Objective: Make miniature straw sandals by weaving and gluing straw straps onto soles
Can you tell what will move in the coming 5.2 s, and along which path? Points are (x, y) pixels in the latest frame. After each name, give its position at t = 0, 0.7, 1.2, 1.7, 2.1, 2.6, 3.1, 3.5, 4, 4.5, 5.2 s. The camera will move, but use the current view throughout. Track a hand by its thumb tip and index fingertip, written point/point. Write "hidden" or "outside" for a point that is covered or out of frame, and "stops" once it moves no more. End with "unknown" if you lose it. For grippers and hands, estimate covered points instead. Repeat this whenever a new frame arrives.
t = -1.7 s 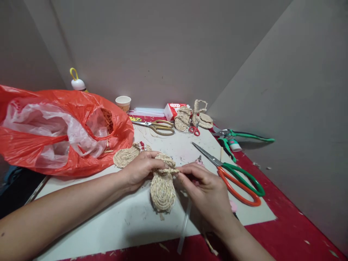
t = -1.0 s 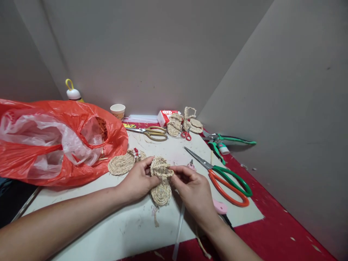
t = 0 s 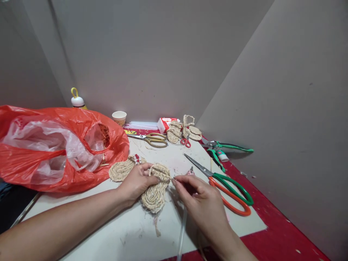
miniature woven straw sandal with plain straps: (156, 188) (158, 195) (158, 195) (158, 194) (157, 193) (157, 192) (155, 191) (154, 185) (155, 187) (156, 188) (159, 190)
left hand: (166, 182)/(165, 171) (169, 188)/(170, 180) (169, 188)/(168, 179) (170, 190)/(168, 179) (169, 189)/(168, 179) (169, 186)/(167, 177) (168, 186)/(165, 177) (166, 183)/(161, 171) (172, 183)/(163, 170) (172, 182)/(165, 174) (175, 184)/(169, 174)
right hand: (176, 181)/(174, 183) (174, 183)/(173, 183) (172, 185)/(173, 185) (171, 182)/(174, 183) (170, 180)/(176, 183) (170, 180)/(175, 183) (167, 182)/(172, 184) (166, 182)/(172, 180) (166, 180)/(169, 179) (166, 182)/(166, 181) (169, 181)/(169, 182)

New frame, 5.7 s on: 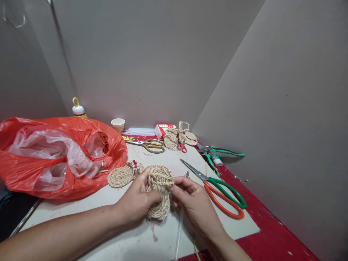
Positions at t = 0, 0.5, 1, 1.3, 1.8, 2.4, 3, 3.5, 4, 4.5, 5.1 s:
miniature woven straw sandal with plain straps: (159, 193) (164, 187) (169, 187) (165, 190) (164, 191) (163, 191) (163, 193) (162, 200) (161, 196) (161, 199) (158, 206)
left hand: (165, 198)/(165, 177) (170, 196)/(169, 175) (130, 161)/(134, 158) (135, 168)/(142, 162) (144, 165)/(145, 161) (146, 166)/(147, 159) (163, 179)/(168, 180) (165, 186)/(164, 180) (160, 184)/(159, 181) (161, 188)/(160, 186) (157, 198)/(162, 188)
right hand: (167, 184)/(170, 185) (172, 182)/(175, 181) (175, 178)/(178, 179) (172, 182)/(176, 182) (171, 181)/(174, 182) (170, 185)/(174, 183) (169, 185)/(172, 186) (165, 187)/(169, 188) (167, 185)/(170, 186) (166, 188)/(168, 186) (162, 192)/(166, 188)

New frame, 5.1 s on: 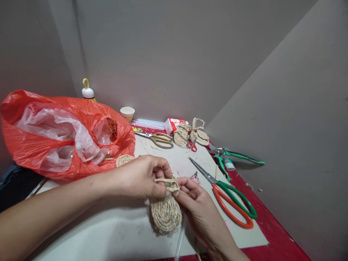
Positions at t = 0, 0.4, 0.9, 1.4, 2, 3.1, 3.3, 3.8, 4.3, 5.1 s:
miniature woven straw sandal with plain straps: (166, 203) (167, 202) (166, 194) (169, 194) (173, 197) (181, 196) (182, 197) (186, 198) (188, 195) (167, 200)
left hand: (167, 196)/(173, 186) (172, 176)/(172, 169) (171, 184)/(176, 179) (164, 183)/(175, 179) (170, 188)/(178, 181) (172, 187)/(178, 182) (172, 185)/(180, 182) (173, 187)/(183, 185) (182, 195)/(178, 168) (170, 187)/(177, 190)
right hand: (172, 189)/(175, 185) (174, 188)/(181, 185) (177, 188)/(177, 185) (181, 188)/(181, 186) (181, 185)/(187, 182) (185, 181)/(184, 176) (185, 182)/(182, 174) (189, 184)/(186, 175) (199, 184)/(196, 174) (179, 190)/(178, 181)

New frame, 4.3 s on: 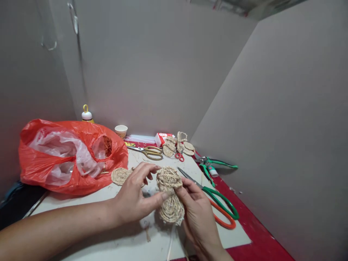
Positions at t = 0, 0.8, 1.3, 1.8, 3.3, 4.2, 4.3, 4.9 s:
miniature woven straw sandal with plain straps: (170, 195) (155, 201) (157, 201) (159, 197) (165, 199) (162, 198) (160, 199) (159, 200)
left hand: (164, 193)/(161, 172) (156, 189)/(162, 192) (158, 189)/(160, 191) (159, 183)/(163, 183) (162, 184)/(162, 185) (168, 193)/(169, 185) (168, 192)/(168, 185) (169, 193)/(166, 187)
right hand: (176, 184)/(177, 178) (163, 191)/(163, 185) (166, 190)/(166, 185) (169, 189)/(169, 183) (176, 193)/(173, 185) (170, 191)/(169, 184) stops

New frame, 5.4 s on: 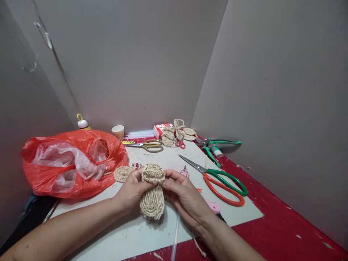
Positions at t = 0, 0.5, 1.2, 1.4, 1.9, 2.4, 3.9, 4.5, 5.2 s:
left hand: (161, 182)/(159, 177) (159, 180)/(158, 175) (158, 182)/(157, 178) (156, 178)/(153, 173) (158, 182)/(155, 177) (156, 182)/(155, 181) (157, 186)/(156, 182) (156, 186)/(156, 181) (161, 189)/(159, 186)
right hand: (161, 182)/(161, 176) (157, 180)/(161, 171) (158, 181)/(158, 174) (160, 180)/(160, 171) (161, 181)/(161, 178) (162, 183)/(161, 183) (165, 187)/(165, 188) (160, 187)/(158, 171) (157, 186)/(157, 185)

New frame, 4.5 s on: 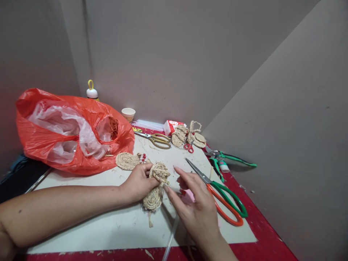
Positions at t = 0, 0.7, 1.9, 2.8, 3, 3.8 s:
miniature woven straw sandal with plain straps: (156, 186) (158, 190) (159, 197) (162, 183) (162, 184) (162, 187)
left hand: (165, 184)/(165, 179) (172, 190)/(168, 185) (175, 195)/(174, 191) (175, 182)/(172, 175) stops
right hand: (170, 186)/(172, 169) (169, 186)/(168, 183) (172, 189)/(174, 185) (176, 182)/(173, 181) stops

